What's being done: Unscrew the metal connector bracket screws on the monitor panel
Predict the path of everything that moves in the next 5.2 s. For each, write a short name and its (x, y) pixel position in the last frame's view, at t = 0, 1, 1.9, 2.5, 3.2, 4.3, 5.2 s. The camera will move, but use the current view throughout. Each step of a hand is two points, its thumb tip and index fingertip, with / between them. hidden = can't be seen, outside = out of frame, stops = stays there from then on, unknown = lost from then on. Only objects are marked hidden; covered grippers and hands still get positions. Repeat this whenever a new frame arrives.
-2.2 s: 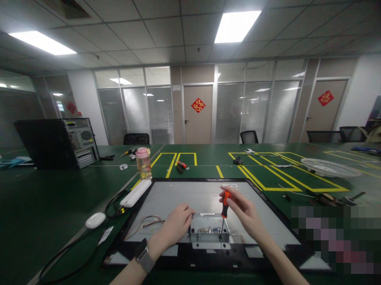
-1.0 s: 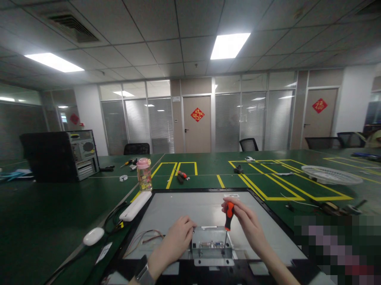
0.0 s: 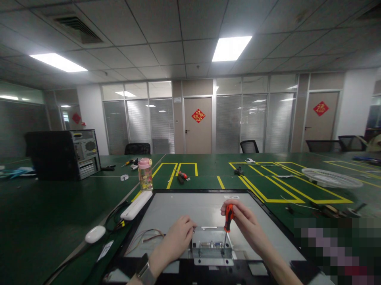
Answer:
right hand: (234, 206)/(225, 206) (234, 206)/(224, 199) (230, 208)/(224, 198) (228, 212)/(224, 204) (234, 209)/(226, 202) (235, 205)/(227, 208) (233, 207)/(224, 207)

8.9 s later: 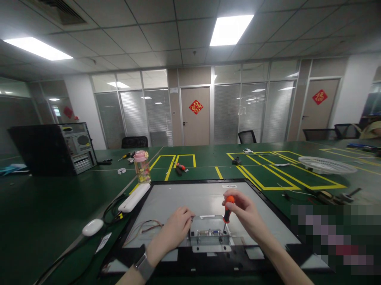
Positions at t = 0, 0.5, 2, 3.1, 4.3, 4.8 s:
right hand: (226, 201)/(225, 197) (230, 199)/(223, 197) (225, 204)/(226, 201) (226, 201)/(222, 194) (232, 196)/(223, 194) (231, 196)/(221, 190)

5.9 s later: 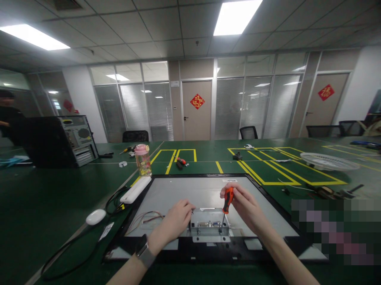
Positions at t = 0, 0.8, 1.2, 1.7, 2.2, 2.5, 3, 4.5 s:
right hand: (235, 189)/(226, 189) (228, 195)/(224, 190) (229, 193)/(224, 189) (229, 193)/(224, 192) (228, 195)/(226, 195) (233, 189)/(225, 191) stops

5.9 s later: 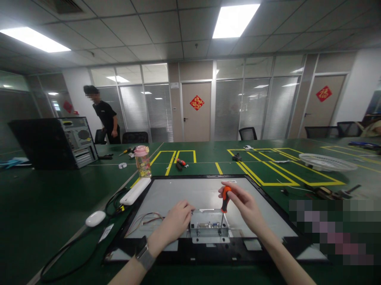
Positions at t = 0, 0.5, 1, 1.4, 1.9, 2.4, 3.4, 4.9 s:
right hand: (229, 192)/(222, 185) (229, 193)/(223, 188) (231, 192)/(224, 188) (229, 196)/(230, 195) (232, 192)/(225, 193) (231, 192)/(224, 192) (229, 192)/(222, 188) (233, 195)/(225, 191)

